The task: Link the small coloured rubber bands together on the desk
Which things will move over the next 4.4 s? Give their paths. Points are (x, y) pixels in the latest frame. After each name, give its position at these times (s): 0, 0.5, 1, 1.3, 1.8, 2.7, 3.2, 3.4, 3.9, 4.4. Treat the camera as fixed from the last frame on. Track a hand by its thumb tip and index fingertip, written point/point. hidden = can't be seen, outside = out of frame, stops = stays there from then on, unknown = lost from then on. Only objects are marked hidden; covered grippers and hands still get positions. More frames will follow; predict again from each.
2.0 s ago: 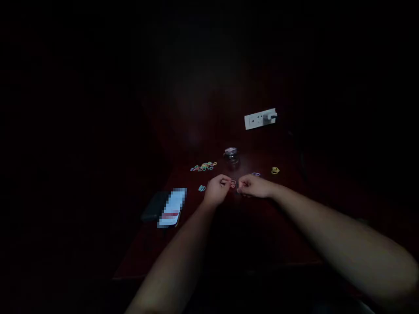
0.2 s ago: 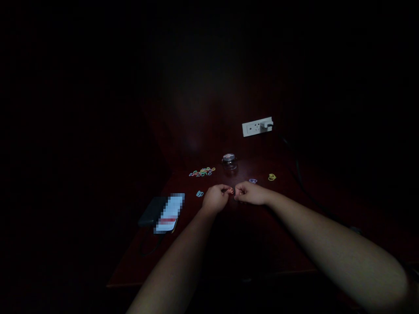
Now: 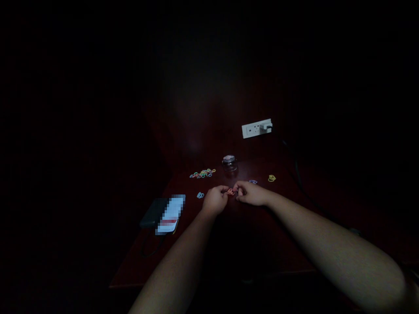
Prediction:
left hand: (226, 194)/(230, 188) (222, 189)/(225, 183) (202, 176)/(204, 175) (211, 180)/(213, 179) (216, 174)/(216, 173) (236, 202)/(229, 198) (233, 208)/(232, 202) (233, 209)/(232, 203) (233, 205)/(232, 199) (232, 202)/(232, 200)
right hand: (238, 199)/(234, 194) (240, 201)/(239, 197) (241, 204)/(243, 202) (240, 204)/(242, 202) (239, 203)/(242, 202) (236, 204)/(236, 204) (234, 202)/(237, 204) (235, 202)/(237, 204) (234, 201)/(237, 202) (234, 205)/(235, 200)

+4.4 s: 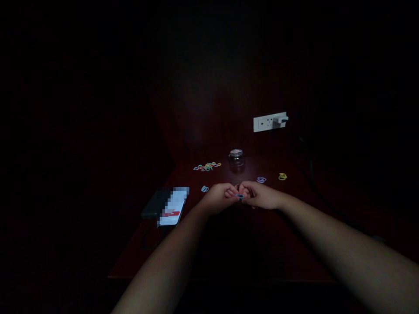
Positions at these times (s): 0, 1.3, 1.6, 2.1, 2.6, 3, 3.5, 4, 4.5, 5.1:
left hand: (240, 199)/(239, 196) (239, 199)/(237, 197) (239, 198)/(237, 196) (239, 195)/(238, 195) (238, 194)/(238, 193) (239, 191)/(237, 191) (241, 196)/(241, 197) (241, 202)/(240, 207) (242, 205)/(240, 207) (243, 203)/(242, 203)
right hand: (241, 203)/(243, 196) (240, 197)/(241, 194) (240, 193)/(243, 196) (239, 194)/(243, 194) (239, 194)/(242, 192) (239, 194)/(242, 193) (241, 193)/(244, 193) (242, 204)/(246, 202) stops

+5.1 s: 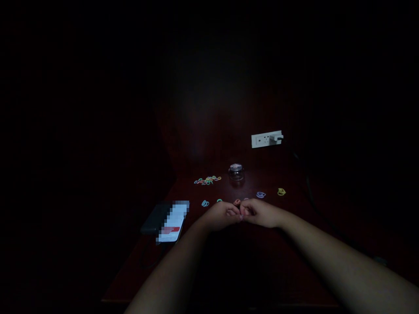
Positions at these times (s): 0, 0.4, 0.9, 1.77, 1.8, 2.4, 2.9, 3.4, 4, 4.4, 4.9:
light blue rubber band: (241, 217) (241, 214) (239, 209) stops
left hand: (243, 219)/(242, 219) (241, 217)/(240, 216) (241, 211)/(239, 207) (240, 209)/(238, 209) stops
right hand: (242, 219)/(247, 218) (242, 219)/(243, 215) (240, 211)/(243, 211) (242, 207)/(244, 208) (242, 207)/(244, 207) (241, 207)/(243, 208) (240, 210)/(243, 211) (240, 205)/(244, 213) (240, 208)/(245, 214) (241, 205)/(242, 205) (242, 207)/(242, 207)

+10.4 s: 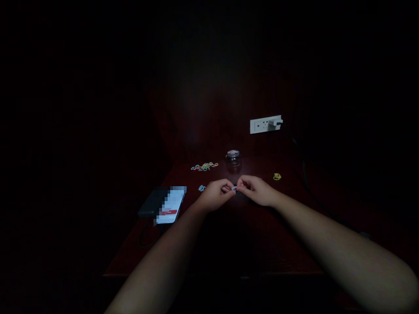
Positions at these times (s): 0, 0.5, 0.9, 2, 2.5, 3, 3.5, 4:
right hand: (236, 188)/(240, 190) (236, 191)/(241, 192) (239, 195)/(242, 194) (242, 197)/(244, 196) (241, 197)/(242, 195) (242, 196)/(244, 194) (239, 195)/(240, 193) (238, 193)/(236, 187)

